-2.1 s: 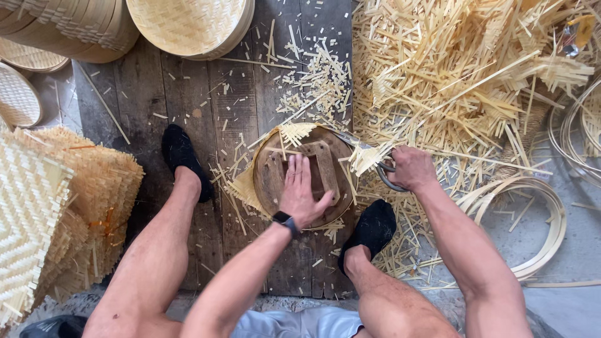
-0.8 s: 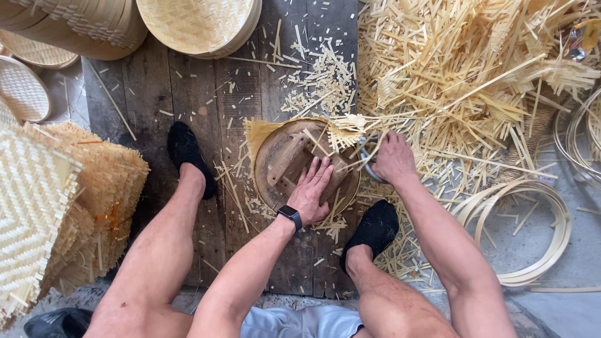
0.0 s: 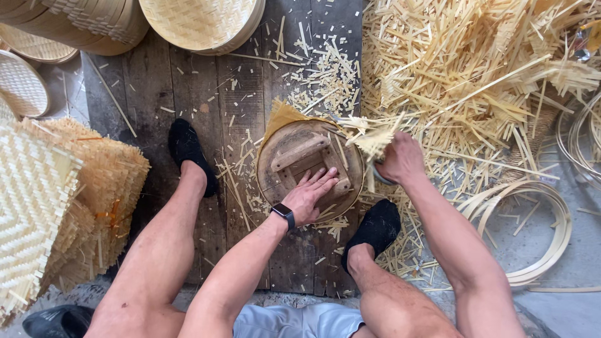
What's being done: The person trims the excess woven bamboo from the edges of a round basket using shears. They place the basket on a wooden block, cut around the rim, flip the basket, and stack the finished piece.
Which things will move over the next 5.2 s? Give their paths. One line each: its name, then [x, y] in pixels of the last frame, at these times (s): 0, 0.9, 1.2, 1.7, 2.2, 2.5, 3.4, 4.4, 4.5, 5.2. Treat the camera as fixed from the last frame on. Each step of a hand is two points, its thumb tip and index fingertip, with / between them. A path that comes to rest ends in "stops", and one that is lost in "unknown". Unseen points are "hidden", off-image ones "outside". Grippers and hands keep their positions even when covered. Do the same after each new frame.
metal shears: [374, 160] [384, 153] [369, 147] [368, 153] [366, 151] [369, 153] [433, 159] stops
left hand: [313, 209]/[337, 178] [331, 209]/[326, 168] [330, 211]/[326, 169] [320, 216]/[328, 178] [306, 217]/[328, 189] [296, 216]/[322, 197] [323, 162]/[327, 160] [304, 116]/[294, 132] [283, 135]/[276, 142] [266, 174]/[265, 181]
right hand: [378, 157]/[394, 155] [393, 162]/[403, 153] [381, 153]/[390, 147] [376, 157]/[388, 145] [373, 157]/[386, 144] [375, 164]/[383, 146] [422, 179]/[450, 170] [385, 167]/[392, 169] [399, 174]/[407, 176] [362, 194]/[364, 189]

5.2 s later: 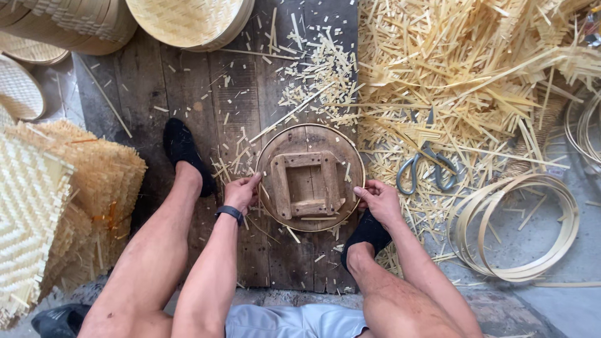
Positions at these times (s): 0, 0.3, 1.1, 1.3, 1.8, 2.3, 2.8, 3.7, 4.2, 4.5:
round wooden block: [310, 177] [317, 167] [312, 159] [308, 142] [366, 183] [314, 143] stops
round woven bamboo basket: [310, 177] [317, 168] [311, 160] [294, 138] [300, 129] [278, 139] [307, 154] outside outside outside
left hand: [259, 173]/[258, 180] [267, 174]/[266, 179] [285, 197]/[281, 198] [272, 183]/[259, 178] [255, 153]/[262, 142] [202, 126]/[220, 131] [306, 160]/[291, 140] [215, 36]/[229, 26] [207, 34]/[217, 21] [192, 50]/[180, 14]
right hand: [356, 190]/[358, 186] [366, 178]/[371, 171] [359, 176]/[372, 164] [338, 158]/[335, 145] [419, 178]/[394, 155] [377, 171]/[349, 170] [365, 179]/[368, 183] [369, 191]/[370, 183] stops

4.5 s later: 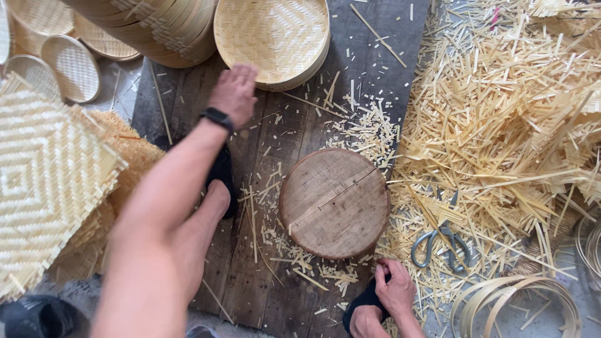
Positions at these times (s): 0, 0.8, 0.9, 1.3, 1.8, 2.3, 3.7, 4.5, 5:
square woven bamboo mat: [38, 180] [8, 204] [23, 200] outside [317, 222] [344, 217] [342, 213] [335, 221] [335, 221]
left hand: [250, 98]/[251, 67] [59, 228]/[67, 228] [67, 218]/[78, 226] outside [326, 287]/[334, 275] [291, 208]/[283, 202] [289, 205]/[282, 194] [286, 194]/[266, 171] outside/[437, 320]
right hand: [379, 268]/[381, 262] [378, 277]/[379, 272] [376, 276]/[377, 270] [377, 273]/[379, 269] [413, 255]/[392, 247] [394, 249]/[396, 242] [336, 252]/[343, 224] outside outside

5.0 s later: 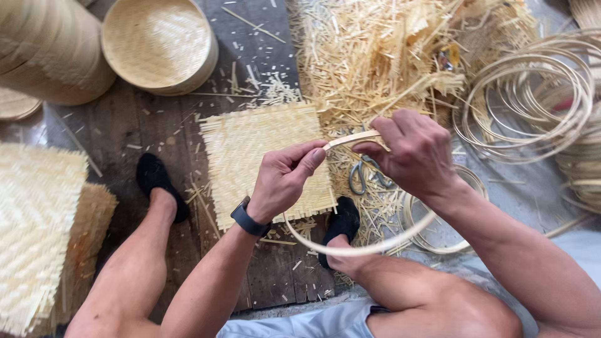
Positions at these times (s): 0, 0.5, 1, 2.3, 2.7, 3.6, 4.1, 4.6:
bamboo rim hoop: [359, 193] [311, 241] [316, 205] [280, 177] [270, 155] [272, 177] [273, 170] [274, 176]
left hand: [322, 149]/[328, 150] [270, 135]/[286, 183] [260, 143]/[283, 168] [205, 133]/[211, 153] [191, 137]/[201, 153] [227, 190]/[219, 181] [229, 184]/[222, 180] [229, 189]/[225, 188]
right hand: [352, 147]/[381, 131] [276, 177]/[311, 165] [298, 145]/[321, 137] [344, 139]/[334, 126] [347, 137]/[339, 120] [320, 172]/[321, 158] [321, 166]/[323, 160] [321, 166]/[323, 163]

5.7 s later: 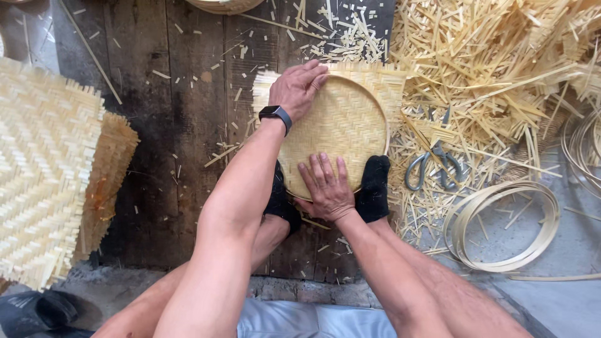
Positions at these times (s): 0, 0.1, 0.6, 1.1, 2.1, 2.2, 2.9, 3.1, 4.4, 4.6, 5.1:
metal shears: [437, 152] [437, 152] [437, 152] [437, 152] [437, 152] [437, 152] [437, 152] [437, 152] [437, 152] [437, 152] [410, 161]
square woven bamboo mat: [329, 131] [327, 126] [329, 128] [329, 138] [321, 143] [321, 143] [311, 157] [313, 156] [325, 169] [323, 171] [320, 170]
bamboo rim hoop: [331, 137] [328, 133] [328, 134] [328, 140] [321, 144] [321, 144] [311, 157] [313, 156] [326, 167] [323, 170] [320, 169]
left hand: [327, 79]/[325, 68] [321, 73]/[322, 70] [325, 64]/[317, 75] [322, 68]/[312, 79] [254, 115]/[252, 124] [245, 122]/[245, 134] [250, 121]/[251, 127] [249, 120]/[256, 127] [306, 170]/[288, 136] [304, 167]/[288, 136] [301, 165]/[284, 136]
right hand: [296, 199]/[299, 161] [296, 197]/[300, 160] [345, 71]/[341, 77] [373, 88]/[369, 111] [457, 125]/[458, 132] [513, 131]/[515, 131] [360, 174]/[364, 167] [361, 172]/[362, 165] [343, 175]/[363, 140] [385, 165]/[389, 158] [402, 184]/[423, 171]

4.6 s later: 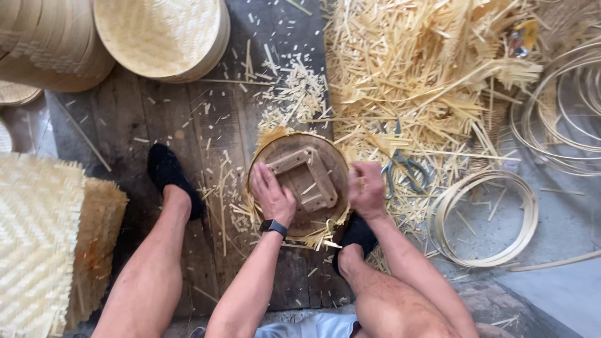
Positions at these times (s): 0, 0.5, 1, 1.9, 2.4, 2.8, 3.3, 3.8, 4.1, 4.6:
metal shears: [398, 159] [391, 163] [419, 211] [385, 178] [359, 162] [363, 159] [362, 154] [355, 153] [361, 160] [360, 155]
round wooden block: [300, 183] [298, 182] [300, 182] [296, 167] [296, 170] [298, 170] [296, 170] [297, 173] [291, 177] [291, 177]
square woven bamboo mat: [299, 186] [297, 185] [299, 186] [297, 171] [297, 172] [299, 172] [297, 173] [297, 176] [289, 179] [289, 179]
bamboo rim hoop: [299, 185] [297, 184] [299, 185] [296, 168] [296, 171] [298, 171] [296, 171] [297, 174] [291, 178] [291, 178]
left hand: [282, 185]/[260, 160] [280, 184]/[258, 161] [283, 184]/[260, 160] [322, 191]/[321, 155] [323, 192]/[322, 155] [324, 193]/[325, 156] [314, 201]/[327, 167] [303, 209]/[326, 181] [305, 213]/[308, 178] [320, 211]/[307, 169]
right hand: [352, 171]/[354, 164] [387, 186]/[406, 170] [430, 224]/[434, 220] [380, 194]/[399, 186] [360, 180]/[379, 171] [364, 171]/[384, 166] [366, 163]/[381, 157] [359, 160]/[374, 149] [371, 163]/[382, 163] [371, 158]/[378, 157]

